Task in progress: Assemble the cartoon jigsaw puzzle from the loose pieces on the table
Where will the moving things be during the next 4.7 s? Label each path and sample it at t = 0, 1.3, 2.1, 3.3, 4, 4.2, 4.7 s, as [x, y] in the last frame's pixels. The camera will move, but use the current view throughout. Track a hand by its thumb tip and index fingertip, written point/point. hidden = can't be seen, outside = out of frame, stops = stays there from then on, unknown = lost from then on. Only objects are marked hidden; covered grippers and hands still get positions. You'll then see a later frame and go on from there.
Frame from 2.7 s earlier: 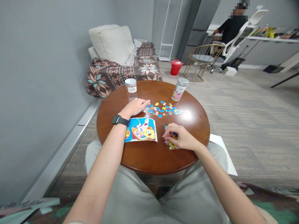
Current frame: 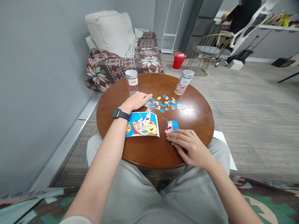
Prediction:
left hand: [152, 96]/[145, 105] [164, 116]/[160, 117] [163, 136]/[166, 135] [166, 132]/[167, 135] [162, 129]/[167, 131] stops
right hand: [177, 145]/[166, 140] [179, 139]/[170, 134] [179, 139]/[170, 134] [179, 140]/[169, 134] [173, 139]/[168, 133] [169, 139]/[166, 135] [169, 136]/[165, 138]

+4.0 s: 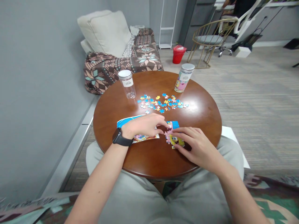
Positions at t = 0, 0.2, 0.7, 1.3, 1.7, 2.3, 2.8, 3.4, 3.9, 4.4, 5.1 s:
pink jigsaw puzzle piece: [169, 141] [169, 141] [168, 140] [170, 142] [171, 142] [178, 127] [178, 124] [178, 125] [177, 127] [179, 129] [167, 146]
left hand: [162, 132]/[168, 134] [163, 132]/[168, 135] [163, 132]/[168, 135] [165, 136]/[167, 139] [163, 135]/[166, 140] [151, 115]/[146, 121] [144, 123]/[145, 121] [150, 124]/[144, 118] stops
right hand: [175, 143]/[169, 137] [171, 143]/[167, 138] [170, 141]/[167, 142] [171, 143]/[169, 145] [173, 144]/[168, 146] [181, 129]/[177, 130] [183, 127]/[181, 128] [179, 129]/[176, 122] [179, 129]/[177, 127] [179, 131]/[179, 128] [169, 147]/[166, 143]

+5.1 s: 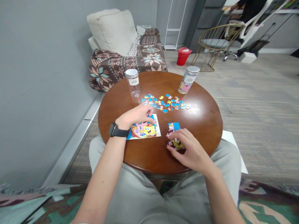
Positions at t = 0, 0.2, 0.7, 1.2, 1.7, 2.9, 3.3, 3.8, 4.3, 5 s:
right hand: [171, 145]/[168, 140] [173, 144]/[171, 142] [170, 147]/[168, 145] [170, 146]/[169, 146] [169, 145]/[169, 143] [172, 146]/[168, 145] [169, 147]/[168, 146] [171, 148]/[168, 147] [171, 149]/[169, 146] [175, 149]/[168, 148]

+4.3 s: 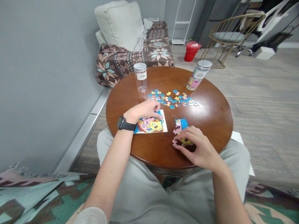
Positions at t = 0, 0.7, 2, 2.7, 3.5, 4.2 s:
pink jigsaw puzzle piece: [175, 142] [175, 144] [174, 144] [176, 147] [170, 152] [172, 153]
left hand: [161, 119]/[155, 113] [161, 119]/[155, 113] [159, 117]/[154, 112] [162, 110]/[153, 109] [151, 97]/[147, 100] [147, 97]/[144, 100]
right hand: [177, 145]/[176, 141] [182, 145]/[174, 144] [172, 148]/[169, 145] [177, 150]/[174, 147] [173, 150]/[168, 153] [174, 153]/[169, 156]

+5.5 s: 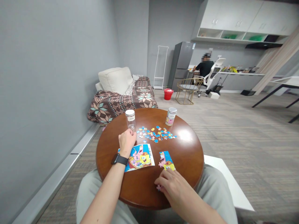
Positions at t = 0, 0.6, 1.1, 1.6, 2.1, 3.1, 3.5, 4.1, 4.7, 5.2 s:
left hand: [133, 133]/[132, 137] [134, 134]/[133, 137] [137, 134]/[135, 137] [143, 137]/[142, 140] [142, 136]/[142, 138] [149, 138]/[145, 141] [144, 134]/[141, 136] [141, 128]/[139, 131] [140, 134]/[137, 135] [143, 136]/[142, 137]
right hand: [161, 186]/[156, 189] [163, 184]/[157, 189] [163, 163]/[160, 168] [174, 143]/[170, 144] [173, 145]/[170, 144] [162, 128]/[158, 124] [165, 128]/[160, 126] [166, 131]/[160, 128] [168, 128]/[164, 128] [165, 128]/[161, 128]

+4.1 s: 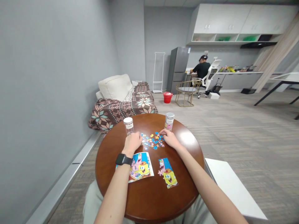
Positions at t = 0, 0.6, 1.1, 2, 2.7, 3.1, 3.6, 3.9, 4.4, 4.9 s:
left hand: [140, 135]/[139, 138] [140, 141]/[137, 142] [143, 143]/[142, 144] [147, 148]/[144, 143] [152, 146]/[150, 144] [151, 144]/[150, 144] [152, 145]/[151, 145] [153, 144]/[155, 144] stops
right hand: [165, 137]/[160, 134] [167, 134]/[163, 133] [164, 133]/[161, 134] [169, 132]/[165, 134] [171, 131]/[168, 135] [171, 129]/[167, 134] [171, 128]/[167, 133] [171, 128]/[168, 133] [169, 128]/[167, 134] [167, 128]/[165, 134]

